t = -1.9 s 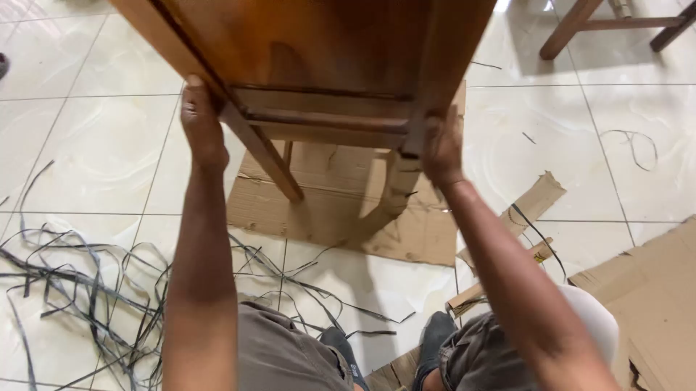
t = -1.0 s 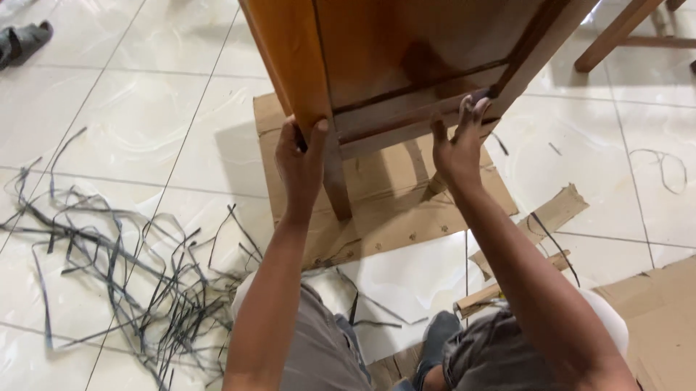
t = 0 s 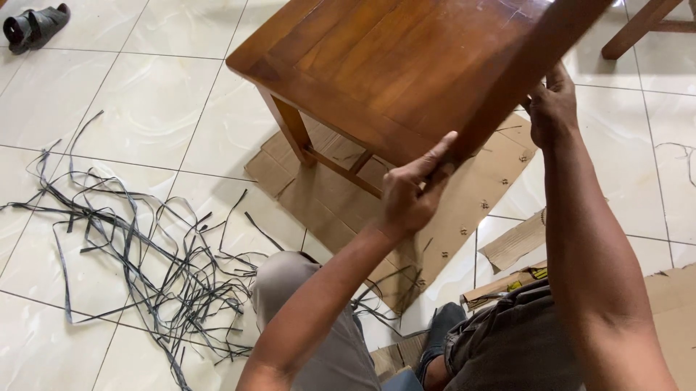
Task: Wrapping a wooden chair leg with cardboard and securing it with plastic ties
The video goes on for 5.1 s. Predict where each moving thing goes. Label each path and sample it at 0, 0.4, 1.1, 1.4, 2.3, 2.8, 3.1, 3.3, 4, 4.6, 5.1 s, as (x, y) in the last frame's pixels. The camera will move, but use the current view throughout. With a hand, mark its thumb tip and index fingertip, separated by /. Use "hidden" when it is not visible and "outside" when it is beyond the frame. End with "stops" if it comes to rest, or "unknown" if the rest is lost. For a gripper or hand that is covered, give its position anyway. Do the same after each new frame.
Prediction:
wooden chair: (408, 76) (413, 74) (409, 69) (415, 62) (424, 62) stops
plain brown cardboard strip: (527, 237) (527, 237) (527, 237) (527, 237) (539, 224) (543, 199) (524, 190) (510, 220) (476, 193) (477, 179) (478, 185)
left hand: (446, 170)/(450, 135) (458, 161)/(479, 124) (466, 165)/(479, 126) (484, 170)/(497, 130) (465, 255)/(468, 253) (471, 236)/(471, 225) (492, 227)/(480, 210) (498, 228)/(493, 205) (438, 210)/(439, 205) (465, 210)/(448, 181) (469, 211)/(454, 181)
right hand: (523, 67)/(533, 45) (504, 116)/(499, 109) (492, 119)/(481, 129) (500, 129)/(494, 133) (470, 247)/(482, 246) (482, 251)/(511, 248) (458, 272)/(457, 265) (447, 279)/(444, 277) (447, 215)/(477, 191) (452, 201)/(473, 168) (448, 213)/(469, 172)

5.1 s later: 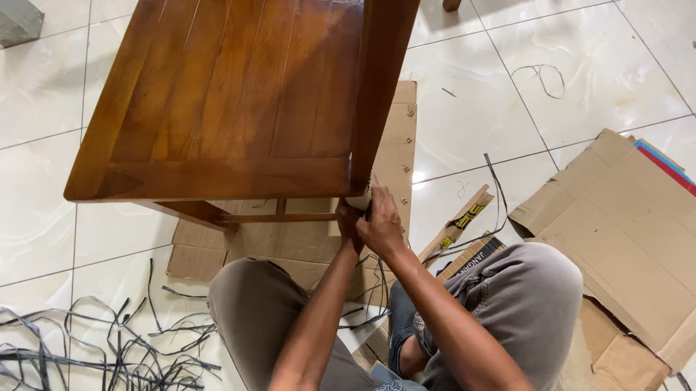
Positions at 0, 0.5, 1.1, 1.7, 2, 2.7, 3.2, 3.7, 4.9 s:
short black plastic tie: hidden hidden hidden hidden hidden hidden hidden (377, 242) (353, 206)
left hand: (386, 203)/(364, 179) (354, 219)/(334, 198) (384, 201)/(363, 180) (381, 210)/(348, 186) (366, 211)/(341, 190) (367, 224)/(346, 196) (366, 221)/(353, 205) (368, 219)/(352, 204) (363, 205)/(346, 196)
right hand: (364, 216)/(367, 172) (351, 206)/(371, 182) (345, 201)/(360, 188) (373, 218)/(385, 169) (367, 211)/(373, 178) (361, 220)/(384, 192) (376, 231)/(377, 241) (378, 255)/(377, 244) (358, 202)/(376, 163)

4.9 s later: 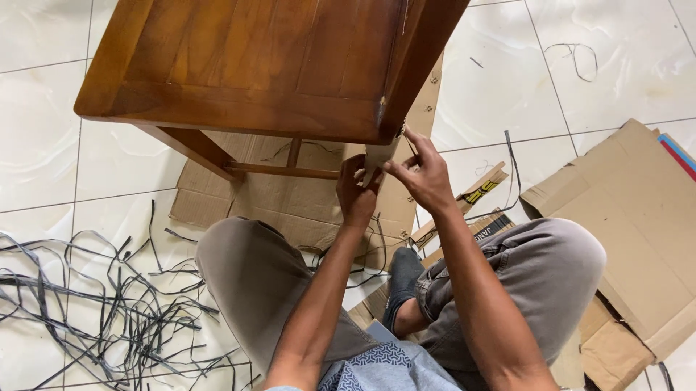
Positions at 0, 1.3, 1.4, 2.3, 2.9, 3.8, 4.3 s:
plain brown cardboard strip: (376, 163) (377, 167) (375, 169) (379, 154) stops
short black plastic tie: (375, 168) (363, 154) (363, 154) (395, 149) (388, 162) (387, 166) (382, 164)
left hand: (385, 169)/(369, 158) (353, 140)/(356, 146) (357, 146)/(358, 150) (366, 160)/(365, 166) (384, 166)/(384, 166) (389, 174)/(388, 170) (385, 174)/(389, 170)
right hand: (383, 164)/(405, 126) (368, 159)/(378, 140) (369, 156)/(379, 136) (385, 154)/(398, 134) (396, 168)/(391, 170) (395, 160)/(396, 162) (387, 163)/(389, 169)

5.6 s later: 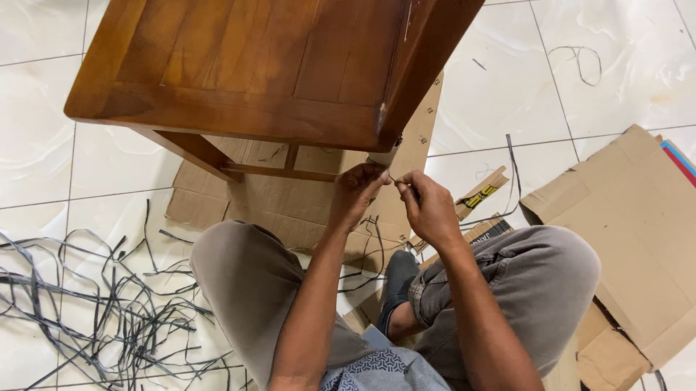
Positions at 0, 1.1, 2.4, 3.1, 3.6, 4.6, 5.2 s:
short black plastic tie: (389, 177) (383, 167) (380, 165) (379, 167) (379, 168) (375, 166) (375, 164)
left hand: (391, 176)/(385, 176) (384, 175)/(381, 176) (375, 173)/(373, 167) (377, 180)/(380, 170) (377, 178)/(379, 168) (369, 179)/(369, 178) (374, 179)/(373, 182)
right hand: (403, 188)/(399, 187) (393, 176)/(389, 171) (389, 169)/(388, 172) (385, 175)/(388, 181) (386, 175)/(390, 182) (391, 164)/(390, 165) (392, 151)/(392, 149)

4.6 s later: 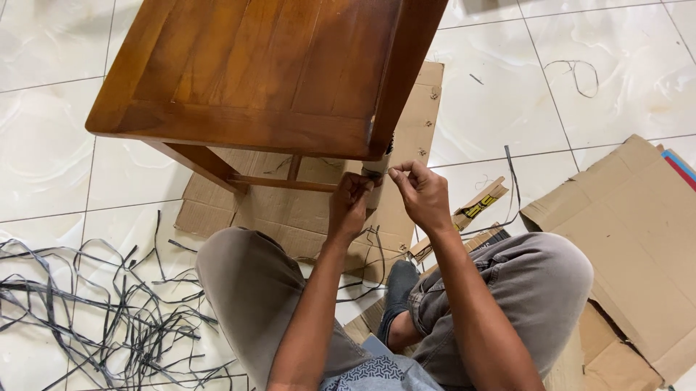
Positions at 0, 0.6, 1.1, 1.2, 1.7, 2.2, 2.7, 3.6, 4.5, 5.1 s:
left hand: (372, 186)/(372, 185) (376, 185)/(376, 188) (376, 181)/(382, 183) (372, 181)/(378, 181) (382, 190)/(383, 191) (379, 179)/(380, 184) (382, 180)/(386, 174) stops
right hand: (392, 171)/(392, 173) (394, 159)/(394, 158) (391, 157)/(392, 156) (391, 159)/(391, 159) (396, 177)/(391, 175) (382, 183)/(380, 176) (385, 178)/(384, 176) (389, 178)/(393, 177) (387, 178)/(386, 179) (387, 180)/(384, 181)

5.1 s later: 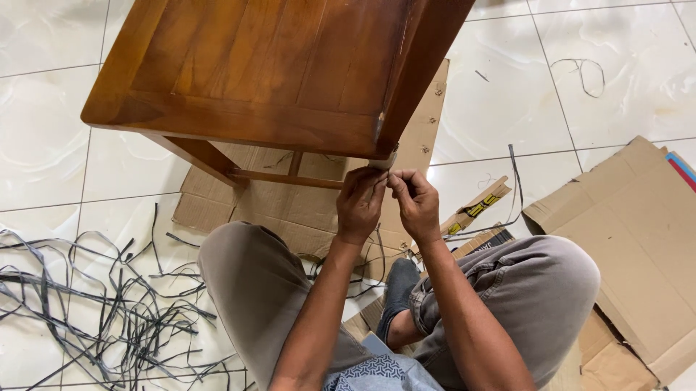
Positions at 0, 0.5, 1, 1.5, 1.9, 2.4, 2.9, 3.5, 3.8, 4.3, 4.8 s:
thin black plastic tie: (383, 251) (383, 251) (383, 251) (383, 251) (383, 251) (383, 251) (355, 241) (351, 242) (363, 245) (345, 246) (324, 253)
left hand: (384, 177)/(388, 174) (378, 175)/(381, 172) (374, 173)/(376, 174) (371, 174)/(371, 175) (370, 176)/(368, 172) (345, 185)/(344, 182) (337, 230)/(336, 229) (343, 245)/(343, 241) (357, 238)/(361, 238) (319, 234)/(320, 234) (273, 254)/(276, 253)
right hand: (393, 178)/(390, 179) (396, 177)/(397, 179) (403, 173)/(403, 178) (398, 184)/(400, 192) (396, 195)/(399, 201) (400, 219)/(401, 224) (374, 256)/(375, 250) (359, 246)/(364, 251) (351, 239)/(359, 249) (365, 262)/(370, 263) (341, 294)/(342, 288)

